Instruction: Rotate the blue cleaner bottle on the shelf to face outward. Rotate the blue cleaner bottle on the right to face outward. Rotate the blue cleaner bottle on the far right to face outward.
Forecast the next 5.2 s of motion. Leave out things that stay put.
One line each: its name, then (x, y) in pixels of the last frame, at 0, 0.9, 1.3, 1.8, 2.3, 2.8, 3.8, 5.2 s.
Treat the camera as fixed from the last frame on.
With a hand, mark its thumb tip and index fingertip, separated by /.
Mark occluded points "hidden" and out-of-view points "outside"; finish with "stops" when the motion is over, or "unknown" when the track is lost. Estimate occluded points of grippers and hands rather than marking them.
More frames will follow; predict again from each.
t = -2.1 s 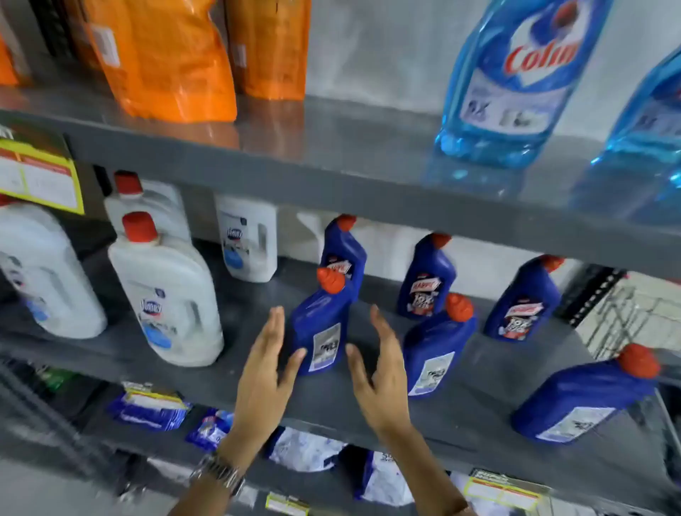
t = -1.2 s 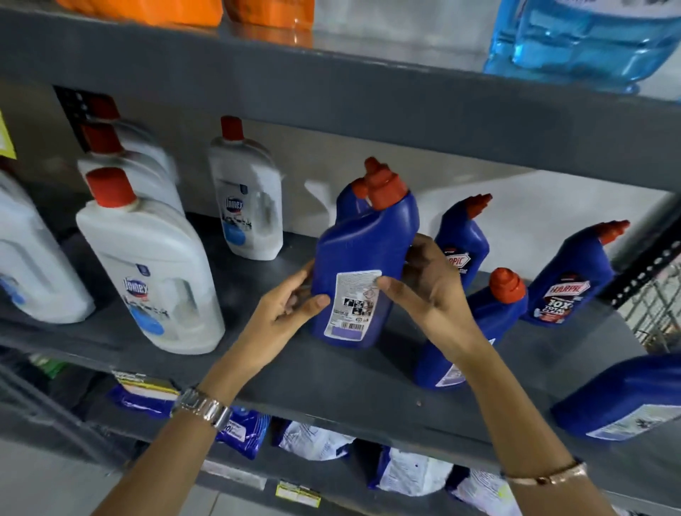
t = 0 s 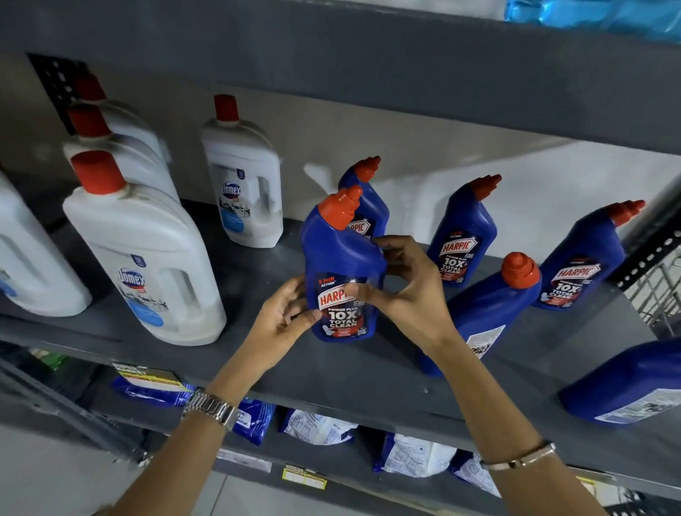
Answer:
blue Harpic cleaner bottle: (342, 275) (334, 307) stops
blue Harpic cleaner bottle: (486, 314) (486, 314) (486, 314) (513, 304) (565, 297) (541, 263) (481, 322) (492, 332)
blue Harpic cleaner bottle: (630, 384) (630, 384) (630, 384) (630, 384) (630, 384) (630, 384) (630, 384) (626, 366)
left hand: (316, 314)/(319, 285) (305, 354)/(288, 325) (454, 360)/(431, 319) (462, 337)/(461, 298) (489, 324)/(465, 289) (538, 328)/(496, 282) (433, 352)/(436, 322) (636, 402)/(633, 363)
right hand: (348, 287)/(370, 244) (402, 334)/(426, 306) (527, 328)/(542, 288) (538, 302)/(543, 266) (568, 281)/(609, 239) (572, 253)/(582, 227) (493, 337)/(511, 298) outside

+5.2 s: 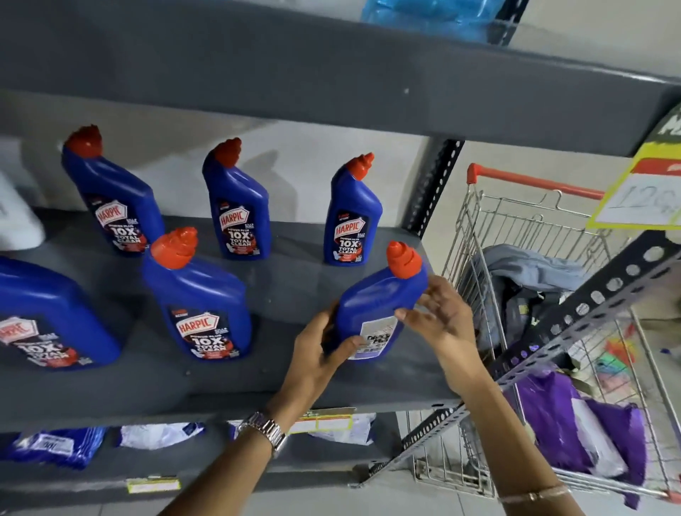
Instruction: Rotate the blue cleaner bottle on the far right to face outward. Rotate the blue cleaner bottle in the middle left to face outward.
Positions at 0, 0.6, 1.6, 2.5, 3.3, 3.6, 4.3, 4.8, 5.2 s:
blue Harpic cleaner bottle: (45, 314) (45, 314) (45, 314) (45, 314) (45, 314) (45, 314) (39, 317) (24, 320) (11, 326)
blue Harpic cleaner bottle: (378, 306) (380, 251) (374, 282) (370, 309) (377, 316) stops
left hand: (362, 338)/(353, 305) (364, 290)/(336, 256) (349, 326)/(356, 287) (344, 356)/(339, 322) (307, 370)/(296, 341) (18, 393)/outside (23, 363)/outside (13, 368)/outside (158, 359)/(141, 317)
right hand: (397, 315)/(404, 283) (392, 240)/(431, 188) (391, 300)/(404, 257) (379, 362)/(386, 327) (387, 381)/(398, 367) (96, 395)/(108, 360) (63, 371)/(88, 324) (55, 377)/(83, 326) (221, 347)/(259, 312)

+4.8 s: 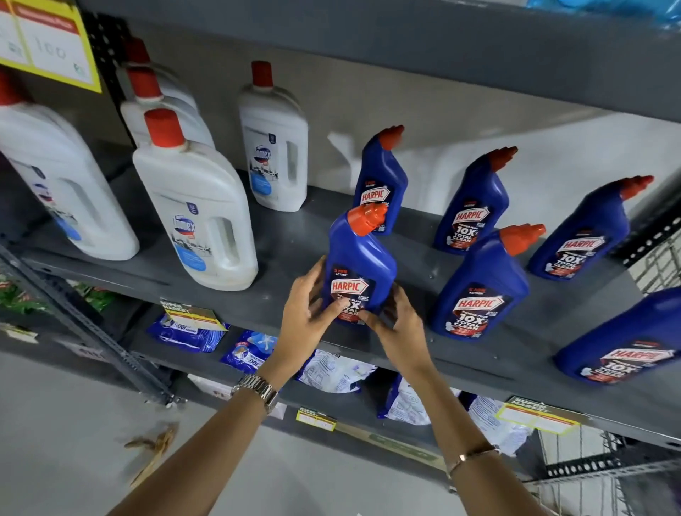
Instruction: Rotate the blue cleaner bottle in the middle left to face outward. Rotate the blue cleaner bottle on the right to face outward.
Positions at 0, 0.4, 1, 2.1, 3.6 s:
blue Harpic cleaner bottle: (482, 284) (482, 284) (488, 301) stops
left hand: (346, 302)/(325, 260) (468, 324)/(447, 287) (460, 316)/(456, 298) (461, 331)/(444, 305) (614, 372)/(604, 347)
right hand: (360, 315)/(376, 282) (490, 327)/(523, 306) (484, 336)/(497, 310) (497, 341)/(535, 311) (645, 393)/(647, 364)

